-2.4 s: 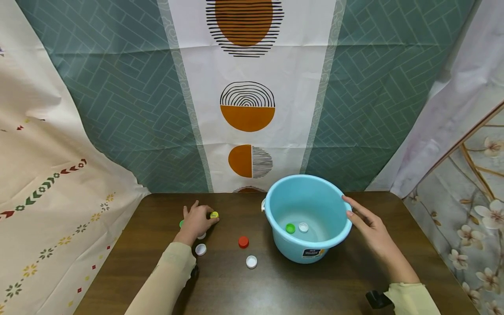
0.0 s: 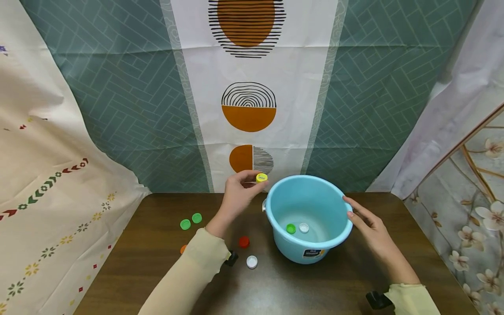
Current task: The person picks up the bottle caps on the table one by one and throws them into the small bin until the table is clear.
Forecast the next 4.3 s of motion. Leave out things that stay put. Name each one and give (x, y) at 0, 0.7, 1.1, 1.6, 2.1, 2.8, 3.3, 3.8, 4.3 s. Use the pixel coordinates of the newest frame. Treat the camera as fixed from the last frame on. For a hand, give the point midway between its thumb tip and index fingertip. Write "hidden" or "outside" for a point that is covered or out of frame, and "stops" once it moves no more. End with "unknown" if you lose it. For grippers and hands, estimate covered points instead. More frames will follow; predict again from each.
yellow bottle cap: (261, 178) (290, 178) (301, 183) (308, 186) (298, 238) stops
left hand: (263, 179) (292, 180) (303, 185) (311, 189) (312, 187) (304, 184) (278, 183) (249, 194) (240, 214)

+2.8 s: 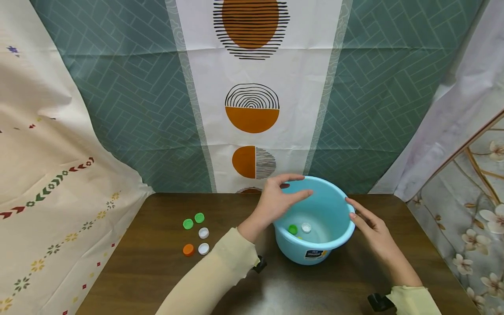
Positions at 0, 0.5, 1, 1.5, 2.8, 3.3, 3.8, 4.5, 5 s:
red bottle cap: (247, 242) (247, 242) (247, 242) (247, 242) (247, 242) (247, 242) (247, 240) (245, 237) (246, 228)
left hand: (306, 185) (280, 183) (252, 195) (242, 215) (243, 234) (246, 240) (244, 244) (242, 239) (244, 230)

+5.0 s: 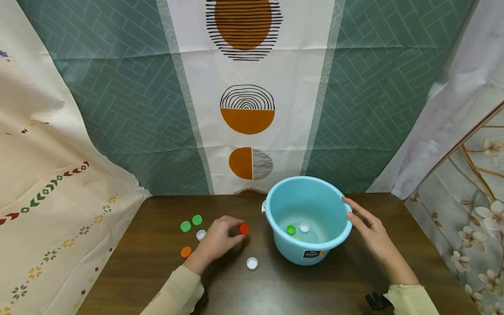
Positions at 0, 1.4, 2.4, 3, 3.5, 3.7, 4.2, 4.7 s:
red bottle cap: (244, 228) (246, 192) (267, 184) (282, 183) (299, 185) (303, 186) (307, 186) (288, 228)
left hand: (242, 231) (246, 195) (268, 186) (283, 186) (299, 188) (303, 190) stops

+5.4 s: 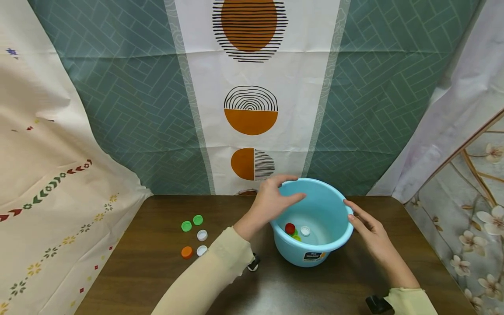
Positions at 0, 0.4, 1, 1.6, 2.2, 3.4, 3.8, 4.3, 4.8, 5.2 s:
white bottle cap: (253, 268) (253, 268) (253, 268) (253, 268) (253, 268) (253, 263) (254, 258) (247, 232) (243, 216) (242, 207)
left hand: (300, 187) (288, 185) (262, 194) (254, 218) (257, 250) (253, 265) (252, 260) (247, 235) (243, 218) (241, 209)

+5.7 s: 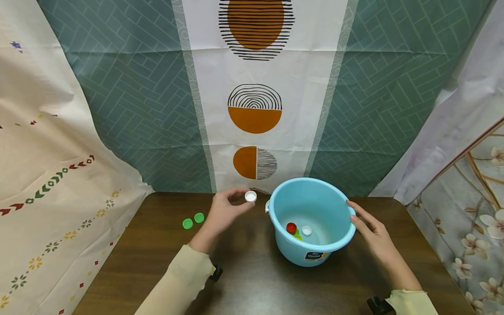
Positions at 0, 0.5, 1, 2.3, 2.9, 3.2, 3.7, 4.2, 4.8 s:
white bottle cap: (250, 196) (262, 189) (274, 186) (304, 187) (316, 189) hidden hidden hidden hidden
left hand: (250, 199) (261, 192) (273, 188) (303, 190) (315, 192) (315, 191) (316, 191) (312, 189) (284, 180)

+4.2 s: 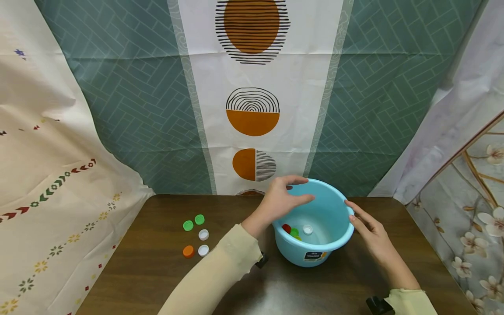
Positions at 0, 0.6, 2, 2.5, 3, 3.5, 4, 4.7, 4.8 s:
white bottle cap: (203, 234) (203, 234) (203, 234) (203, 234) (203, 234) (204, 234) (204, 234) (212, 223) (213, 221)
left hand: (309, 190) (282, 181) (206, 215) (200, 232) (202, 236) (202, 236) (202, 237) (211, 226) (212, 223)

